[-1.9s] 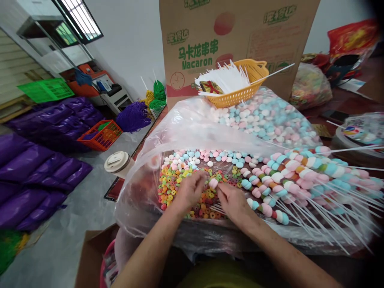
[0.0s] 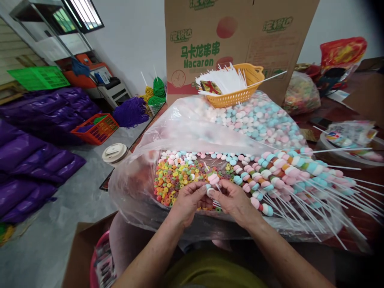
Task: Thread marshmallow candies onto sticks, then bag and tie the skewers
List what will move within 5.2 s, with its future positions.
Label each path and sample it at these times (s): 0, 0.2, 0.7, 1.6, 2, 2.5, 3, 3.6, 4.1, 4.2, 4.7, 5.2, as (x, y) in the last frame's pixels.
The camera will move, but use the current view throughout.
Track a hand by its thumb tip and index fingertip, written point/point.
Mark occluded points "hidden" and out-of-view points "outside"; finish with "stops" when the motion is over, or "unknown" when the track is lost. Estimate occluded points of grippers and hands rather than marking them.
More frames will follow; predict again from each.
white stick with marshmallows and candy rings: (215, 182) (216, 181) (219, 201) (218, 205) (216, 203) (210, 202) (208, 196) (205, 200) (230, 195) (224, 200) (221, 199) (220, 201)
blue and white marshmallow: (209, 190) (209, 190) (201, 190) (200, 190) (202, 193) (202, 196) (200, 189) (200, 193) (223, 188) (217, 191) (213, 190) (212, 193)
left hand: (209, 188)/(211, 188) (211, 191)/(216, 187) (209, 195)/(204, 188) (203, 193)/(202, 188) (201, 199)/(204, 191) (202, 201)/(206, 195) (198, 198)/(199, 185) (202, 181)/(203, 189) (198, 168)/(193, 162) (194, 166)/(194, 167) (186, 175)/(190, 174) (189, 172)/(189, 175)
right hand: (211, 190)/(213, 194) (209, 190)/(212, 190) (223, 208)/(222, 215) (228, 215)/(223, 218) (227, 215)/(222, 213) (219, 213)/(214, 211) (216, 207)/(212, 214) (213, 212)/(204, 211) (230, 201)/(231, 212) (229, 205)/(231, 217) (226, 204)/(226, 216) (225, 208)/(223, 218)

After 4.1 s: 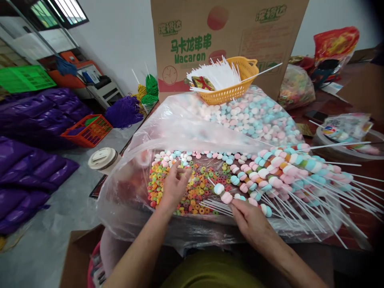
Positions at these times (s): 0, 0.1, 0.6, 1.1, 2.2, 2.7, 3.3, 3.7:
white stick with marshmallows and candy rings: (227, 198) (221, 203) (218, 201) (217, 204) (229, 202) (219, 206) (225, 208) (228, 204)
blue and white marshmallow: (219, 190) (213, 193) (209, 192) (208, 195) (221, 191) (209, 198) (217, 198) (220, 193)
left hand: (192, 170)/(188, 163) (189, 168)/(189, 168) (180, 177)/(185, 176) (184, 174)/(184, 177) (197, 178)/(198, 181) (201, 190)/(198, 186) (192, 183)/(193, 185) (201, 182)/(200, 186)
right hand: (227, 204)/(228, 215) (226, 208)/(228, 221) (223, 207)/(224, 219) (222, 211)/(220, 221) (232, 209)/(234, 221) (227, 215)/(225, 221) (229, 216)/(228, 227) (231, 213)/(231, 225)

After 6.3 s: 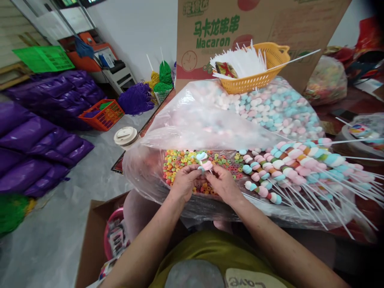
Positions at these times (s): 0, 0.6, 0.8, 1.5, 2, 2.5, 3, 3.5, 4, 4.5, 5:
white stick with marshmallows and candy rings: (208, 166) (196, 171) (203, 168) (213, 167) (207, 170) (215, 192) (216, 192) (216, 193) (214, 192) (207, 194) (206, 190)
blue and white marshmallow: (202, 158) (188, 166) (198, 158) (209, 155) (201, 161) (205, 184) (207, 183) (207, 184) (205, 184) (199, 185) (201, 183)
pale blue and white marshmallow: (201, 170) (177, 180) (190, 171) (205, 171) (201, 173) (193, 170) (197, 172) (197, 173) (199, 176) stops
left hand: (202, 169)/(199, 167) (181, 178)/(179, 176) (192, 172)/(190, 169) (208, 176)/(204, 169) (205, 176)/(200, 170) (196, 173)/(191, 166) (200, 178)/(197, 169) (198, 178)/(198, 171) (196, 178)/(198, 175) (195, 168)/(199, 174) (195, 165)/(199, 172)
right hand: (207, 170)/(205, 173) (195, 176)/(196, 180) (199, 174)/(199, 173) (208, 173)/(207, 171) (207, 177)/(206, 181) (218, 201)/(217, 209) (220, 198)/(216, 204) (220, 200)/(217, 205) (217, 199)/(217, 210) (212, 200)/(213, 211) (210, 197)/(209, 206)

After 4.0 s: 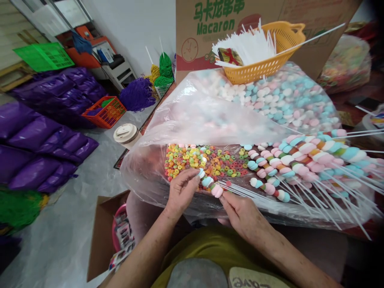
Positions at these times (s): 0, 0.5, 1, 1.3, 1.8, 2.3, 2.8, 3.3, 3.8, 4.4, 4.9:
white stick with marshmallows and candy rings: (217, 190) (210, 192) (209, 189) (210, 186) (225, 185) (373, 146) hidden hidden hidden hidden hidden
blue and white marshmallow: (208, 182) (201, 183) (203, 181) (202, 179) (217, 178) hidden hidden hidden hidden hidden hidden
pale blue and white marshmallow: (202, 174) (197, 175) (199, 174) (195, 171) (211, 170) hidden hidden hidden hidden hidden hidden
white plastic stick: hidden hidden hidden hidden hidden hidden (244, 187) (239, 176) (233, 164) (231, 181) (226, 178)
pink marshmallow: hidden hidden hidden hidden hidden hidden hidden (215, 137) (217, 156) (213, 161) (210, 162)
left hand: (198, 176)/(200, 173) (197, 166)/(201, 172) (196, 163)/(202, 170) (187, 158)/(198, 167) (211, 156)/(214, 163) (212, 179)/(211, 178) (218, 139)/(220, 140) (216, 138)/(214, 136) (218, 156)/(216, 155) (218, 167)/(215, 162) (218, 168)/(214, 163)
right hand: (220, 198)/(220, 208) (215, 199)/(216, 210) (213, 196)/(212, 205) (217, 198)/(214, 206) (236, 197)/(229, 194) (343, 163)/(335, 168) (250, 185)/(252, 196) (231, 141)/(228, 140) (218, 155)/(217, 161) (216, 166)/(219, 167) (213, 164)/(216, 166)

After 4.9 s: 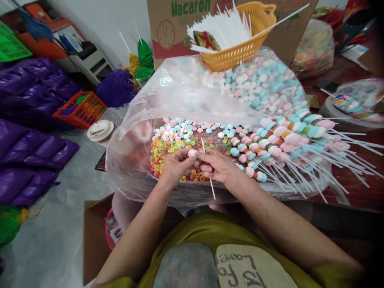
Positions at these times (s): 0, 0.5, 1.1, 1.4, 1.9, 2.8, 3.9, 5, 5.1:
white plastic stick: (208, 168) (198, 166) (200, 166) (197, 169) (202, 173) (207, 173) (208, 173) (204, 171) (204, 170)
pink marshmallow: (193, 154) (186, 157) (191, 161) (193, 165) (201, 172) (204, 171) (205, 171) (201, 169) (202, 168)
left hand: (199, 159)/(197, 154) (189, 159)/(187, 154) (191, 167)/(193, 159) (194, 170)/(199, 166) (201, 176)/(205, 172) (192, 167)/(192, 169) (176, 156)/(178, 155) (187, 160)/(186, 160) (190, 164)/(191, 163)
right hand: (195, 155)/(199, 158) (200, 170)/(199, 176) (205, 173)/(200, 172) (203, 175)/(200, 175) (211, 179)/(205, 182) (217, 180)/(212, 179) (211, 177)/(210, 183) (211, 176)/(208, 180) (212, 177)/(208, 180)

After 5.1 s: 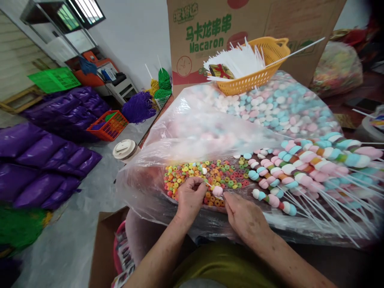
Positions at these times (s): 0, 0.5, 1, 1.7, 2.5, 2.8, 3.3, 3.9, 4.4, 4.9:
white plastic stick: (220, 193) (231, 154) (227, 166) (236, 174) (234, 198) (231, 196) (227, 196) (221, 193) (216, 197) (234, 186)
pink marshmallow: (217, 190) (227, 150) (223, 159) (234, 162) (232, 196) (229, 195) (224, 193) (217, 188) (212, 193) (233, 185)
white marshmallow: hidden hidden hidden (224, 179) (212, 177) (213, 178) (214, 180) (212, 179) (206, 185) (226, 175)
left hand: (205, 186)/(206, 184) (204, 167)/(202, 166) (207, 175)/(207, 173) (228, 184)/(222, 174) (215, 180)/(210, 174) (216, 182)/(211, 175) (213, 187)/(215, 178) (211, 188)/(215, 178) (205, 169)/(210, 177) (202, 170)/(198, 166)
right hand: (229, 202)/(224, 204) (234, 157)/(229, 157) (221, 169)/(221, 170) (227, 175)/(230, 178) (241, 207)/(240, 216) (237, 205)/(233, 210) (235, 208)/(230, 209) (228, 203)/(224, 208) (223, 206)/(221, 215) (234, 195)/(234, 203)

